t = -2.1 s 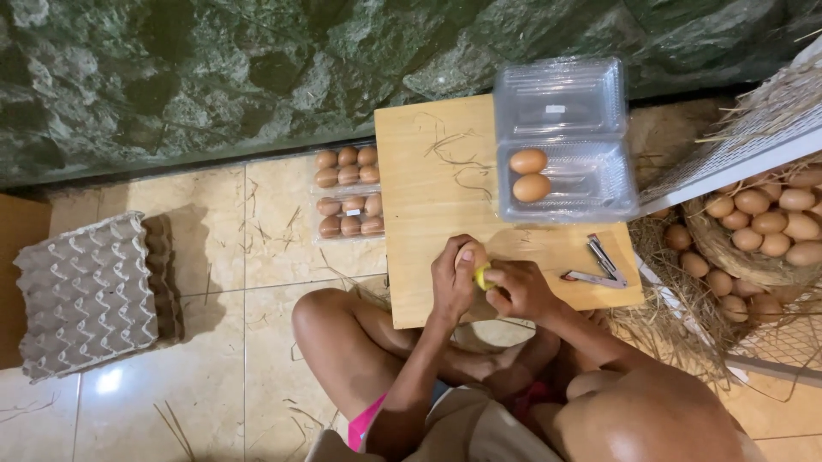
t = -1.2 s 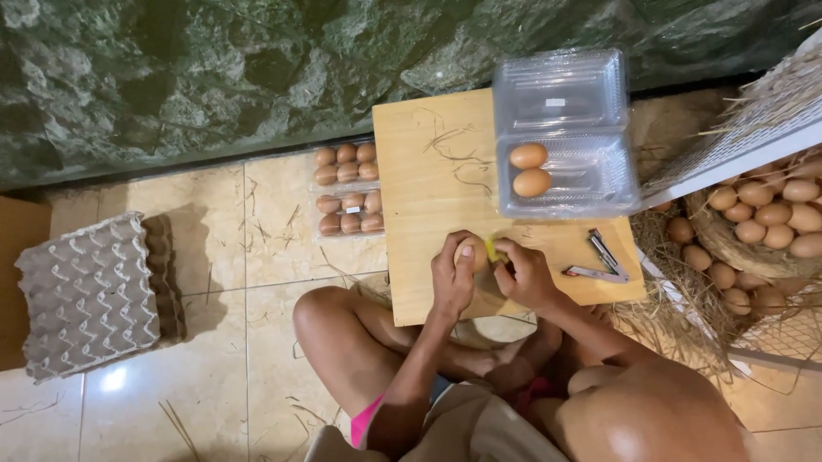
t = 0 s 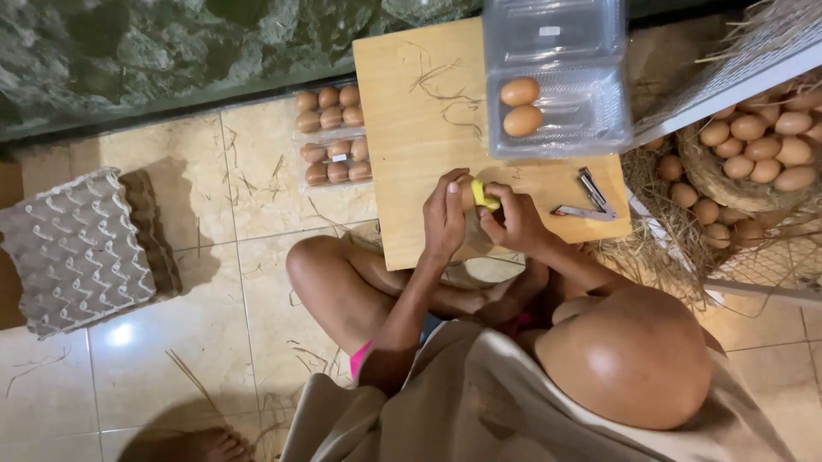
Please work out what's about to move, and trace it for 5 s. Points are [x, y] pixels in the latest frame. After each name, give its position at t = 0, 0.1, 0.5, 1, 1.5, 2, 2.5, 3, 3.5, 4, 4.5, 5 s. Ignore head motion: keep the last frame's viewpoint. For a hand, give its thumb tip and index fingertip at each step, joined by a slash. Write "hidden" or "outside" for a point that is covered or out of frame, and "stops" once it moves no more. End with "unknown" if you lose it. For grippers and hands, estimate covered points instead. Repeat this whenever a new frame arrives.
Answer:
small yellow sponge: [482, 194] [476, 207] [483, 195] [477, 209] [480, 208] [480, 206] [479, 210] [481, 206] [480, 214] [476, 210] stops
left hand: [450, 185]/[468, 169] [448, 184]/[467, 166] [462, 185]/[458, 162] [452, 184]/[466, 170] [456, 189]/[465, 174] [458, 191]/[468, 176] [454, 189]/[475, 172] [453, 184]/[469, 168] [475, 192]/[459, 171] [450, 184]/[467, 177] [458, 186]/[465, 172] [460, 188]/[471, 168]
right hand: [483, 212]/[484, 195] [478, 219]/[473, 203] [482, 212]/[482, 190] [482, 215]/[472, 203] [484, 216]/[475, 203] [483, 215]/[474, 204] [485, 219]/[474, 205] [485, 213]/[476, 199] [484, 215]/[475, 209] [483, 220]/[472, 210] [485, 215]/[471, 204] [484, 214]/[472, 202]

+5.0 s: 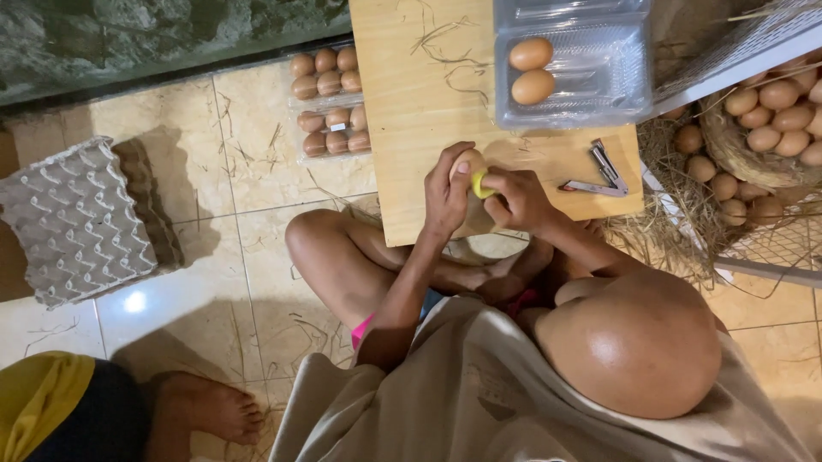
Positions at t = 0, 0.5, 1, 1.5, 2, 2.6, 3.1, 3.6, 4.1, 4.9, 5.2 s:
small yellow sponge: [480, 184] [494, 171] [492, 173] [496, 169] [501, 169] [507, 170] [503, 168] [495, 177] [500, 167] [493, 160] [492, 172]
left hand: [461, 166]/[473, 144] [478, 170]/[472, 151] [472, 173]/[463, 149] [480, 176]/[464, 149] [481, 172]/[472, 147] [490, 175]/[472, 156] [483, 168]/[481, 153] [464, 164]/[478, 147] [492, 172]/[478, 146] [475, 169]/[472, 155] [458, 161]/[481, 158]
right hand: [486, 192]/[474, 180] [498, 182]/[493, 173] [500, 181]/[492, 176] [499, 180]/[493, 173] [506, 175]/[499, 170] [509, 175]/[501, 170] [508, 175]/[501, 171] [495, 181]/[493, 175] [500, 173]/[493, 167] [494, 166]/[492, 159] [495, 180]/[491, 172]

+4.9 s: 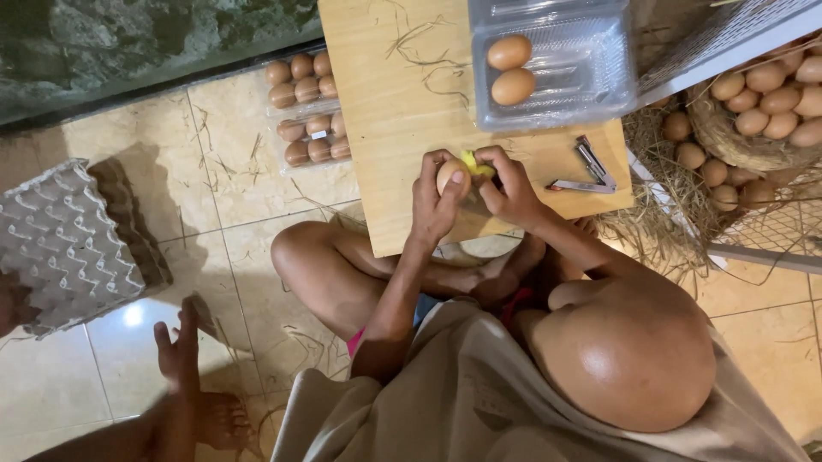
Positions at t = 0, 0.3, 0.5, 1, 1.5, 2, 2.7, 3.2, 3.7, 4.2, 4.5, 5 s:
brown egg: [452, 178] [456, 180] [457, 178] [444, 168] [452, 161] [456, 173] [459, 176] [466, 169] [571, 64] [563, 59] outside outside
small yellow sponge: [475, 164] [475, 176] [476, 167] [475, 168] [469, 177] [478, 179] [482, 180] [487, 176] [511, 188] [598, 169] [740, 174] [780, 147]
left hand: [458, 174]/[454, 160] [440, 168]/[463, 163] [440, 168]/[465, 162] [444, 163]/[425, 143] [435, 155]/[448, 138] [441, 166]/[453, 150] [448, 168]/[463, 154] [443, 162]/[462, 143] [575, 82]/[566, 38] [556, 89]/[557, 40] [717, 147]/[670, 136] [740, 169]/[768, 136]
right hand: [477, 170]/[474, 163] [479, 184]/[474, 176] [480, 178]/[469, 169] [477, 178]/[471, 164] [474, 187]/[471, 174] [481, 193]/[476, 176] [485, 187]/[483, 180] [489, 186]/[483, 174] [513, 211]/[518, 187] [600, 186]/[600, 152] [739, 187]/[721, 168] [779, 137]/[768, 140]

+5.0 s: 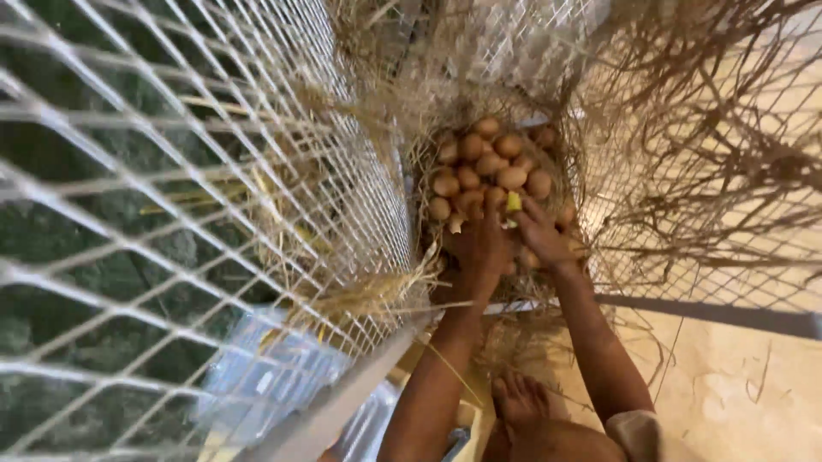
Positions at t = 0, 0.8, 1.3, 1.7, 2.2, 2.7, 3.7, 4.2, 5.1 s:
small yellow sponge: [512, 203] [528, 212] [531, 235] [336, 371] outside outside outside outside outside
brown egg: [491, 181] [505, 203] [422, 295] [308, 423] outside outside outside outside outside
left hand: [515, 236]/[499, 205] [509, 225]/[502, 201] [518, 241]/[498, 225] outside/[296, 434] outside outside outside stops
right hand: [501, 211]/[505, 198] [523, 227]/[517, 220] [525, 249]/[541, 212] [346, 387]/[333, 361] outside outside outside outside outside

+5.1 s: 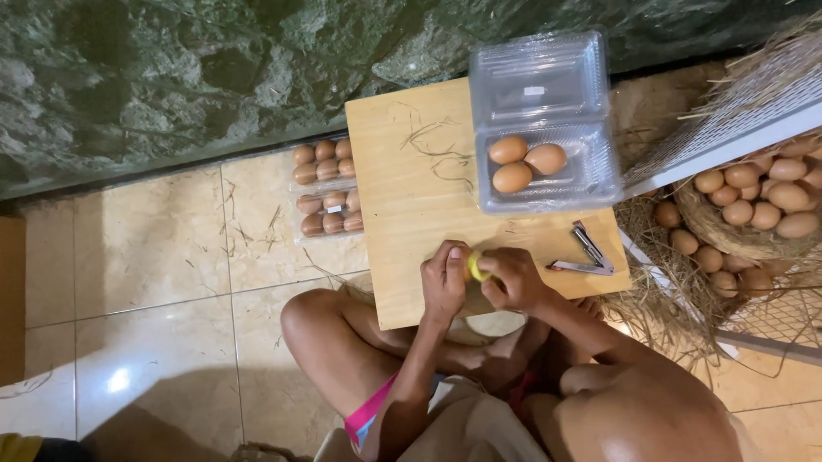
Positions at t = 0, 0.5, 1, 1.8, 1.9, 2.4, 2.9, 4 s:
right hand: [481, 274]/[469, 262] [483, 269]/[468, 257] [486, 268]/[473, 257] [474, 286]/[467, 282] [481, 267]/[470, 260] [487, 260]/[473, 249] [491, 272]/[482, 265] [491, 267]/[482, 257]

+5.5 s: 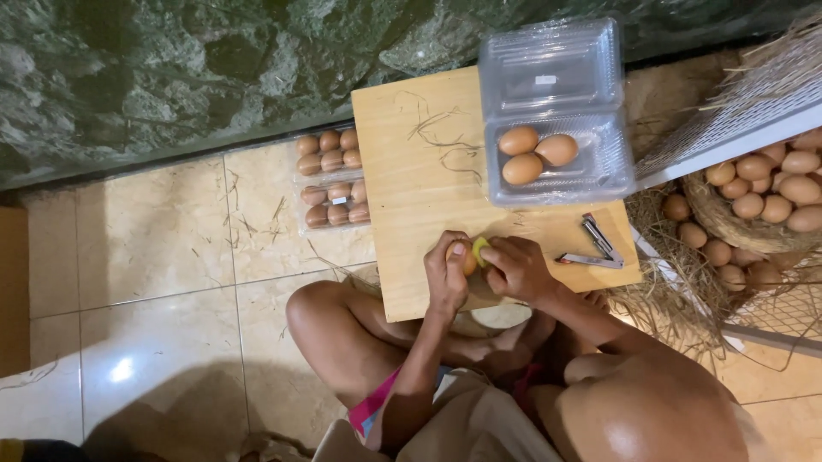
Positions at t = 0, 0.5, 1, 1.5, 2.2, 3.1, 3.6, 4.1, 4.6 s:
left hand: [459, 242]/[473, 242] [462, 246]/[470, 239] [447, 242]/[470, 237] [471, 243]/[470, 237] [461, 242]/[480, 229] [460, 244]/[473, 233] [454, 239]/[474, 226] [454, 240]/[474, 234] [446, 237]/[469, 224]
right hand: [485, 261]/[473, 250] [493, 257]/[478, 243] [487, 261]/[474, 252] [490, 260]/[478, 251] [493, 251]/[485, 238] [488, 266]/[477, 257] [486, 265]/[477, 255] [486, 267]/[476, 259] [484, 262]/[470, 255]

